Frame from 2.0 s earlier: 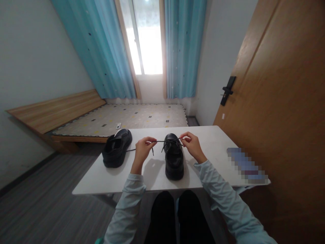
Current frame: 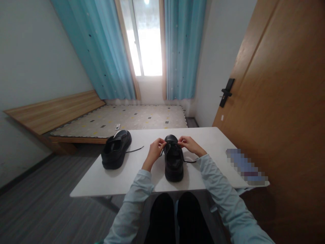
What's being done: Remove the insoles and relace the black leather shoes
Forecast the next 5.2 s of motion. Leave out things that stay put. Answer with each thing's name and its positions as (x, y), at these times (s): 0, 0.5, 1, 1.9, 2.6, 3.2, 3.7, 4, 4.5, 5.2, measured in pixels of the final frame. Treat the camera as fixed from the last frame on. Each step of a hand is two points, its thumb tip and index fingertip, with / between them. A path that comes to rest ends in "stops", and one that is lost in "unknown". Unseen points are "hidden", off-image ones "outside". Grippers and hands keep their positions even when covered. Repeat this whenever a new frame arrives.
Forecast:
black shoelace: (172, 144) (172, 143) (174, 142) (178, 142) (181, 146) (174, 141) (171, 141) (170, 140) (165, 140) (162, 142)
left hand: (166, 143)/(165, 144) (165, 140)/(164, 142) (166, 143)/(164, 141) (164, 143)/(162, 143) (166, 143)/(164, 141) (165, 141)/(163, 143) (162, 140)/(161, 141) (161, 139)/(161, 140) (153, 138)/(153, 136) (146, 137)/(145, 139)
right hand: (176, 143)/(179, 144) (179, 139)/(180, 141) (181, 141)/(183, 138) (188, 137)/(188, 135) (185, 137)/(184, 139) (179, 143)/(176, 141) stops

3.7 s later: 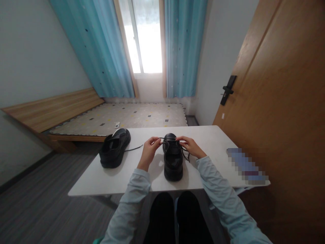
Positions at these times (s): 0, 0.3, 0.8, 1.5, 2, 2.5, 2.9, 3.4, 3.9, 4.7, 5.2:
black shoelace: (170, 140) (169, 139) (164, 140) (161, 141) (162, 143) (167, 141) (166, 141) (162, 140) (159, 142) (162, 144) (155, 145)
left hand: (160, 139)/(159, 141) (160, 139)/(159, 140) (151, 138)/(151, 135) (144, 136)/(142, 138) (152, 137)/(154, 136) (164, 142)/(164, 141) (164, 141)/(163, 142) (155, 136)/(154, 138) (151, 136)/(150, 136) (159, 147)/(162, 146) (146, 150)/(148, 152)

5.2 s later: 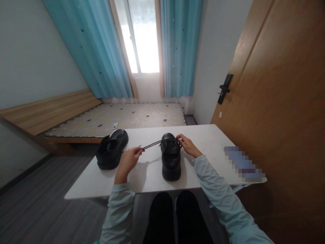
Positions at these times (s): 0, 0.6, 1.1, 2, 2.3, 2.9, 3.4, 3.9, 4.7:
black shoelace: (151, 145) (140, 145) (142, 152) (142, 151) (135, 148) (121, 125) (137, 144) (132, 150) (132, 150)
left hand: (143, 151)/(144, 152) (118, 150)/(121, 152) (132, 143)/(134, 145) (138, 148)/(138, 147) (129, 144)/(129, 143) (122, 127)/(123, 124) (136, 148)/(135, 148) (158, 145)/(157, 142) (172, 159)/(173, 161)
right hand: (177, 139)/(176, 140) (177, 140)/(176, 141) (177, 140)/(176, 141) (178, 140)/(176, 140) (178, 140)/(176, 141) (178, 141)/(176, 141) (177, 141)/(176, 141) (175, 141)/(174, 141) (174, 146)/(175, 140)

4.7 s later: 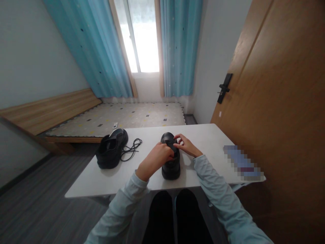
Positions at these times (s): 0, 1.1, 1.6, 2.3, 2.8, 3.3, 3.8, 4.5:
left hand: (172, 158)/(172, 160) (171, 155)/(172, 156) (172, 155)/(172, 156) (173, 156)/(173, 156) (172, 152)/(173, 154) (173, 153)/(175, 152) (171, 159)/(177, 153) (173, 149)/(171, 148)

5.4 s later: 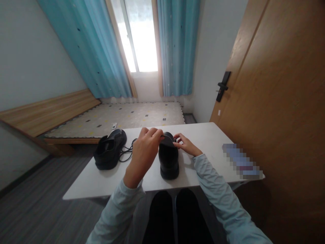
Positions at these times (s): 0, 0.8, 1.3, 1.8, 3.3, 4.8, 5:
black leather shoe: (169, 157) (167, 157) (168, 157) (167, 156) (161, 150) (128, 146) (128, 146)
dark gray insole: (166, 141) (113, 118) (127, 145) (130, 146) stops
left hand: (163, 137)/(161, 138) (90, 113)/(92, 111) (122, 144)/(125, 141) (129, 164)/(130, 161) (159, 168)/(163, 165) (132, 161)/(133, 158) (141, 168)/(144, 165)
right hand: (172, 144)/(174, 139) (171, 144)/(173, 139) (171, 144)/(173, 139) (171, 144)/(173, 139) (176, 138)/(176, 138) (174, 145)/(173, 147) (175, 145)/(173, 146)

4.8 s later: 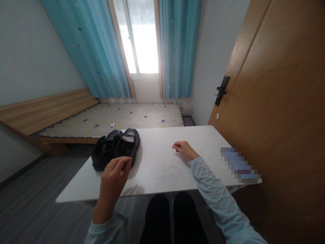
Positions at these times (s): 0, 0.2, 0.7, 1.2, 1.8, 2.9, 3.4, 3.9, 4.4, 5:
black leather shoe: (127, 147) (127, 147) (127, 147) (128, 147) (134, 148) (167, 153) (169, 154) stops
left hand: (130, 163)/(131, 160) (140, 170)/(142, 167) (141, 166)/(144, 158) (129, 160)/(128, 152) (139, 159)/(141, 153) (172, 167)/(175, 161) (174, 169)/(173, 157) (136, 156)/(132, 149) (129, 160)/(128, 153) (121, 154)/(119, 152)
right hand: (173, 147)/(172, 149) (174, 147)/(172, 149) (173, 149)/(171, 150) (174, 150)/(172, 150) (173, 149)/(171, 150) (174, 138)/(173, 138) (170, 147)/(170, 140) stops

